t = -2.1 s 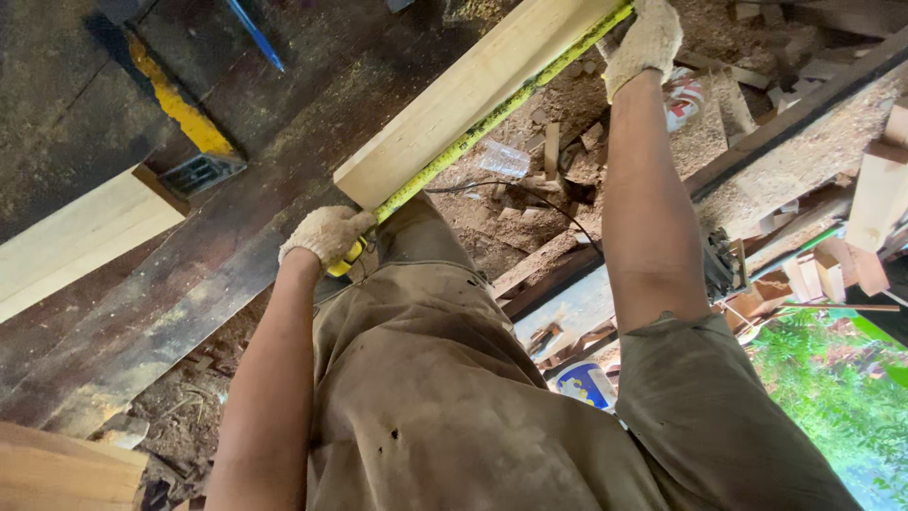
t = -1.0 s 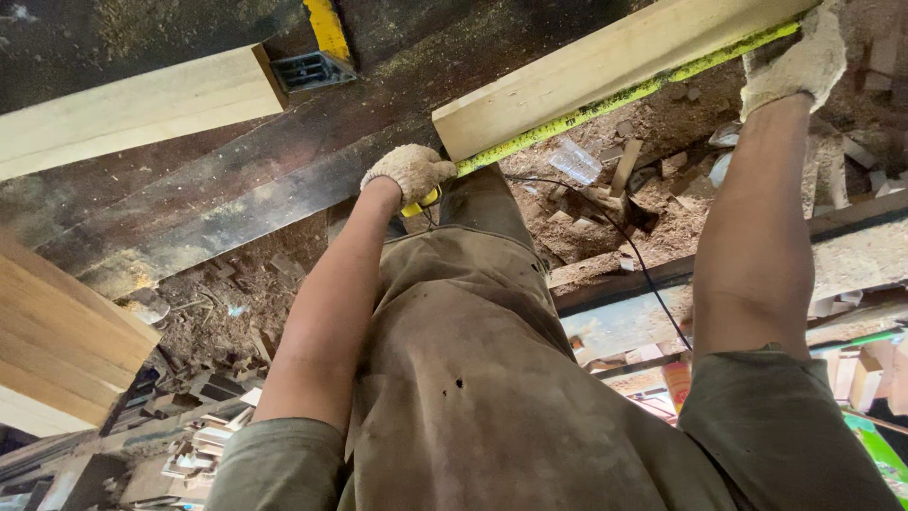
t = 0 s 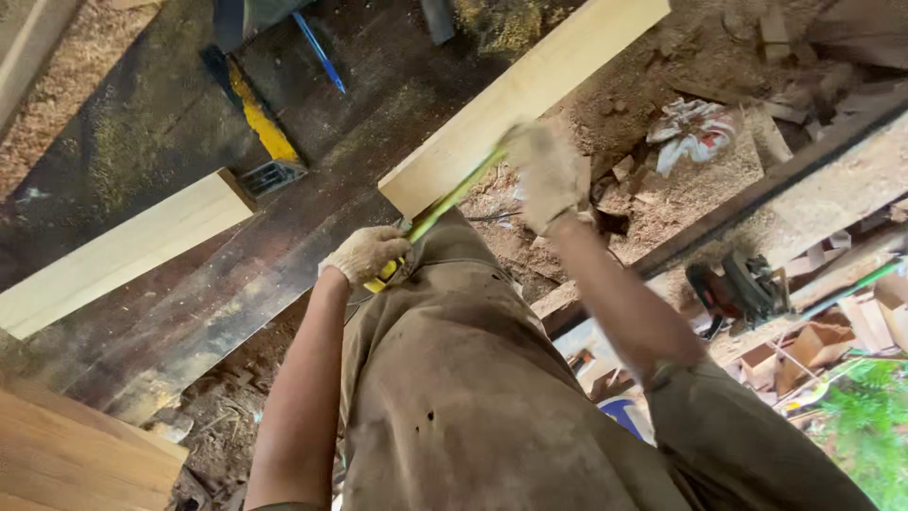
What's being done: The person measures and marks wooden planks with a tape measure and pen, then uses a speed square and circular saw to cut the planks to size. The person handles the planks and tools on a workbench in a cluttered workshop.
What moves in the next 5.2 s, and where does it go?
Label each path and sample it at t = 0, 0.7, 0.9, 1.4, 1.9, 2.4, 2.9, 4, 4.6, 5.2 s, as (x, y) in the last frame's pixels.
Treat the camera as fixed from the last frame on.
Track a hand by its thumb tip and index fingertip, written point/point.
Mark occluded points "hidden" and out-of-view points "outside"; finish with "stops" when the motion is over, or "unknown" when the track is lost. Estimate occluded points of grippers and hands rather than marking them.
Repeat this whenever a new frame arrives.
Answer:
yellow tape measure: (384, 273) (354, 290) (354, 306) (313, 313) (205, 351) (175, 342) (162, 370) (137, 407) stops
pale wooden plank: (125, 253) (125, 253) (125, 253) (125, 253) (125, 253) (125, 253) (125, 253) (151, 346) (141, 198) (389, 195)
left hand: (408, 247)/(409, 245) (355, 264)/(340, 239) (341, 278)/(328, 255) (303, 288)/(289, 268) (218, 334)/(191, 342) (205, 323)/(154, 337) (186, 357)/(134, 372) (120, 467)/(20, 388) (173, 414)/(94, 298) (309, 339)/(290, 285)
right hand: (510, 142)/(507, 144) (472, 236)/(470, 211) (475, 229)/(473, 202) (414, 207)/(415, 181) (319, 250)/(320, 229) (180, 394)/(193, 369) (157, 335)/(135, 289) (221, 368)/(169, 321) (230, 319)/(221, 243) (423, 143)/(411, 140)

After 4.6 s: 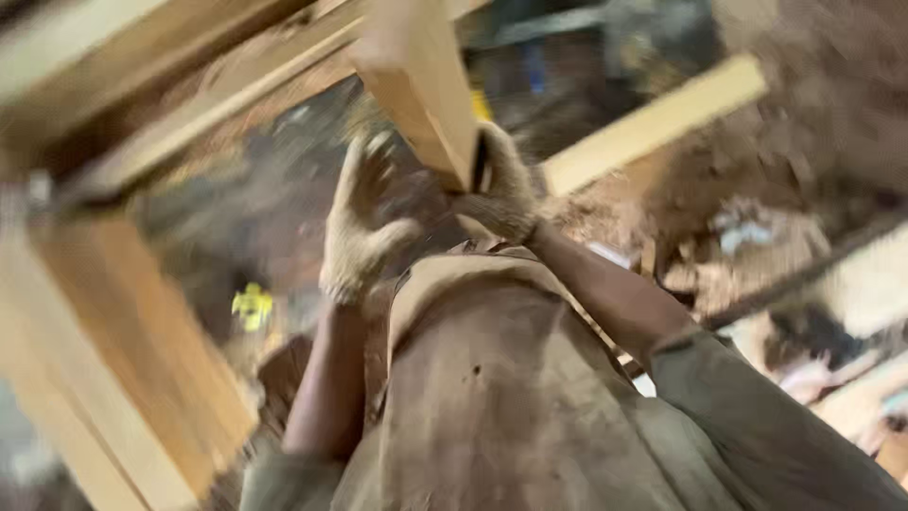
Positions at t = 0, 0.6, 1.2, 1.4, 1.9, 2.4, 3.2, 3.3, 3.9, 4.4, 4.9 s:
pale wooden plank: (423, 85) (562, 157) (625, 152) (631, 153) (641, 157) (660, 146) (642, 161) (624, 170) (606, 175) (598, 186) (579, 176)
left hand: (417, 236)/(370, 145) (480, 256)/(471, 210) (529, 216)/(529, 181) (552, 230)/(552, 172) (588, 235)/(602, 188) (530, 215)/(523, 166) (538, 209)/(521, 145) (548, 198)/(544, 147) (523, 190)/(516, 146) (489, 251)/(462, 209) (512, 265)/(506, 244)
right hand: (447, 200)/(477, 122) (614, 112)/(587, 123) (671, 123)/(643, 124) (695, 130)/(661, 114) (677, 131)/(631, 115) (728, 150)/(692, 115) (721, 141)/(678, 119) (693, 144)/(660, 128) (684, 163)/(636, 142) (611, 173)/(597, 190) (591, 152)/(587, 155)

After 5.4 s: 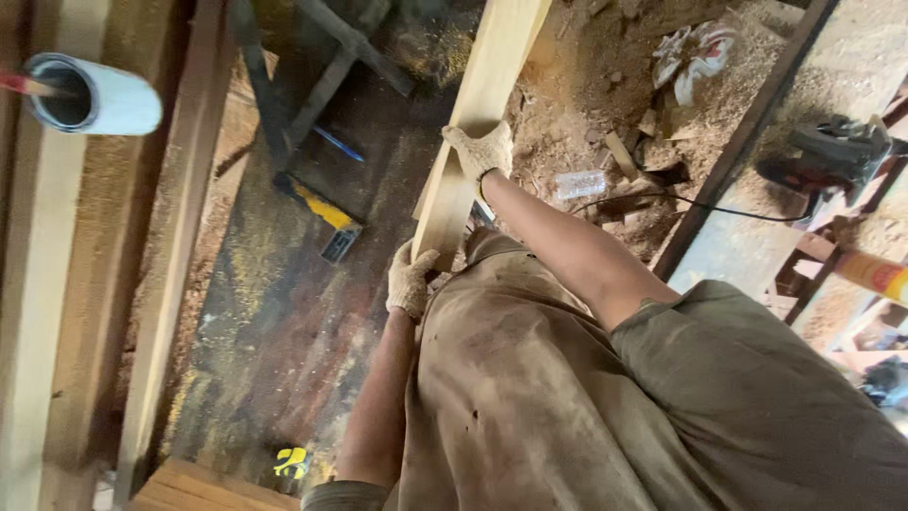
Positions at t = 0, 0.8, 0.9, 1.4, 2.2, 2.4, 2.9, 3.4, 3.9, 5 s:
pale wooden plank: (525, 35) (525, 35) (525, 35) (525, 35) (560, 37) (581, 22) (528, 100) (416, 234) (393, 244) (374, 247)
pale wooden plank: (471, 128) (445, 183) (438, 189) (410, 203) (389, 220) (389, 220) (389, 220) (389, 220) (389, 220) (371, 226)
left hand: (434, 255)/(423, 241) (379, 305)/(354, 293) (373, 315)/(349, 304) (354, 320)/(337, 310) (391, 327)/(376, 326) (429, 298)/(410, 292) (462, 260)/(421, 237) (352, 345)/(346, 337) (338, 340)/(317, 341) (325, 340)/(301, 322)
right hand: (445, 136)/(499, 127) (429, 181)/(427, 179) (415, 190)/(414, 191) (380, 201)/(379, 203) (534, 13)/(590, 31) (546, 9)/(597, 25) (530, 92)/(525, 98) (418, 216)/(414, 215) (390, 224)/(393, 224) (445, 144)/(438, 124)

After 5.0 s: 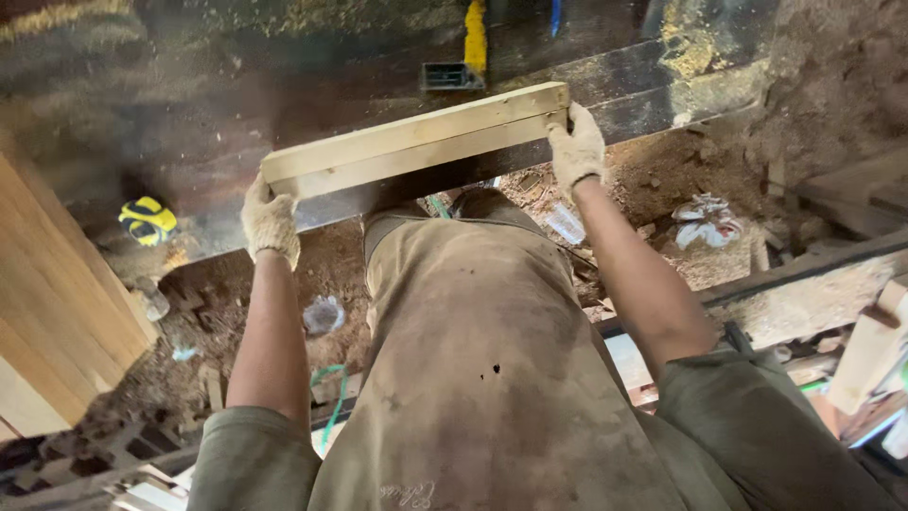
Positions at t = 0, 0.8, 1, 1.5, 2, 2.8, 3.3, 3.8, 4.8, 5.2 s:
yellow tape measure: (146, 220) (146, 220) (146, 220) (146, 220) (146, 220) (146, 220) (146, 220) (210, 217) (308, 243) (279, 233)
pale wooden plank: (418, 156) (402, 159) (411, 166) (406, 164) (405, 153) (435, 146) (470, 156) (466, 147) stops
pale wooden plank: (414, 131) (391, 136) (407, 140) (406, 134) (404, 125) (426, 122) (465, 132) (458, 122) stops
left hand: (290, 201)/(274, 162) (269, 194)/(252, 163) (248, 200)/(251, 181) (282, 208)/(260, 184) (293, 208)/(264, 179) (315, 219)/(304, 202) (291, 222)/(272, 196) (244, 221)/(203, 187) (338, 233)/(334, 218) (292, 225)/(290, 223)
right hand: (558, 128)/(563, 107) (534, 117)/(544, 100) (531, 123)/(544, 109) (552, 113)/(551, 102) (563, 96)/(561, 84) (484, 118)/(493, 58) (450, 190)/(429, 129) (426, 198)/(418, 176) (543, 133)/(543, 120) (594, 117)/(604, 104)

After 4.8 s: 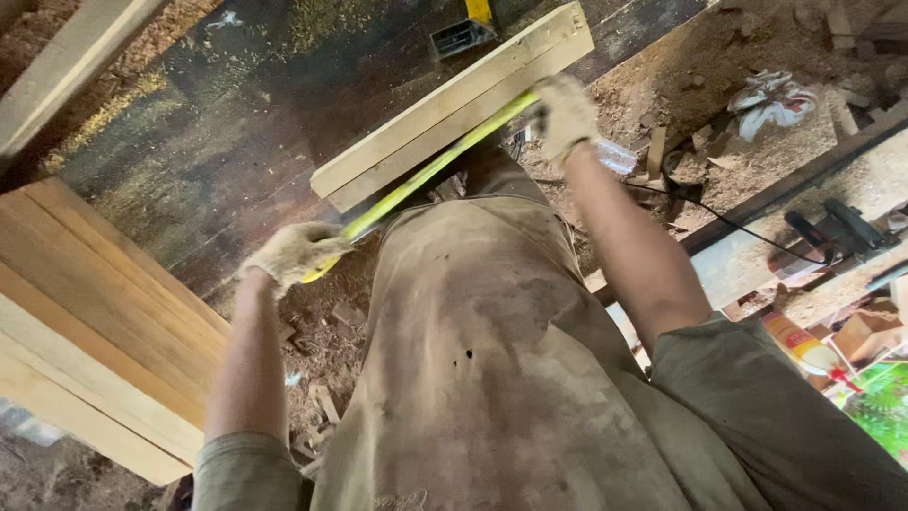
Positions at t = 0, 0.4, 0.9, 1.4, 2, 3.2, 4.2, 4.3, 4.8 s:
yellow tape measure: (321, 264) (303, 258) (293, 263) (303, 261) (303, 246) (305, 249) (279, 282) (251, 275) (228, 269)
pale wooden plank: (463, 124) (463, 124) (463, 124) (463, 124) (463, 124) (463, 124) (463, 124) (463, 124) (462, 143)
pale wooden plank: (448, 97) (448, 97) (448, 97) (448, 97) (448, 97) (448, 97) (448, 97) (448, 97) (446, 122)
left hand: (349, 248)/(348, 233) (320, 246)/(319, 244) (313, 237)/(313, 230) (321, 236)/(320, 230) (322, 219)/(325, 216) (317, 227)/(317, 220) (269, 254)/(274, 247) (250, 251)/(245, 247) (281, 239)/(248, 215)
right hand: (534, 99)/(532, 85) (595, 64)/(605, 45) (595, 66)/(603, 39) (600, 66)/(601, 42) (605, 47)/(607, 36) (595, 49)/(603, 30) (381, 181)/(375, 161) (390, 172)/(383, 149) (419, 172)/(409, 132)

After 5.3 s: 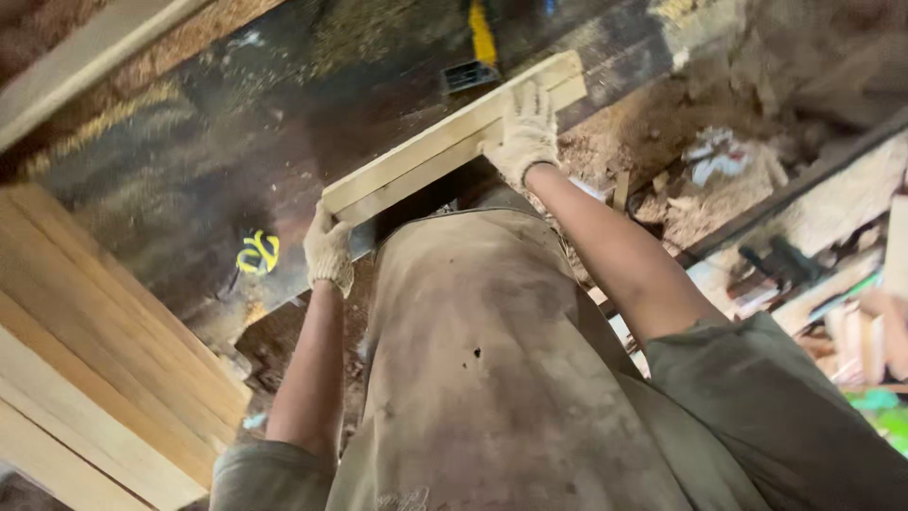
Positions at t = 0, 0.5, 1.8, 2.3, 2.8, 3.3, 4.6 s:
pale wooden plank: (461, 152) (446, 152) (435, 176) (431, 185) (421, 198) (425, 192) (428, 171)
pale wooden plank: (451, 129) (439, 129) (425, 155) (422, 163) (408, 179) (417, 170) (419, 149)
left hand: (347, 227)/(337, 195) (338, 222)/(314, 199) (302, 205)/(293, 201) (308, 219)/(293, 211) (306, 238)/(303, 232) (315, 236)/(310, 240) (319, 235)/(314, 225)
right hand: (481, 144)/(512, 81) (498, 124)/(512, 81) (574, 77)/(572, 78) (572, 84)/(567, 80) (542, 148)/(549, 118) (546, 149)/(588, 109) (562, 103)/(554, 97)

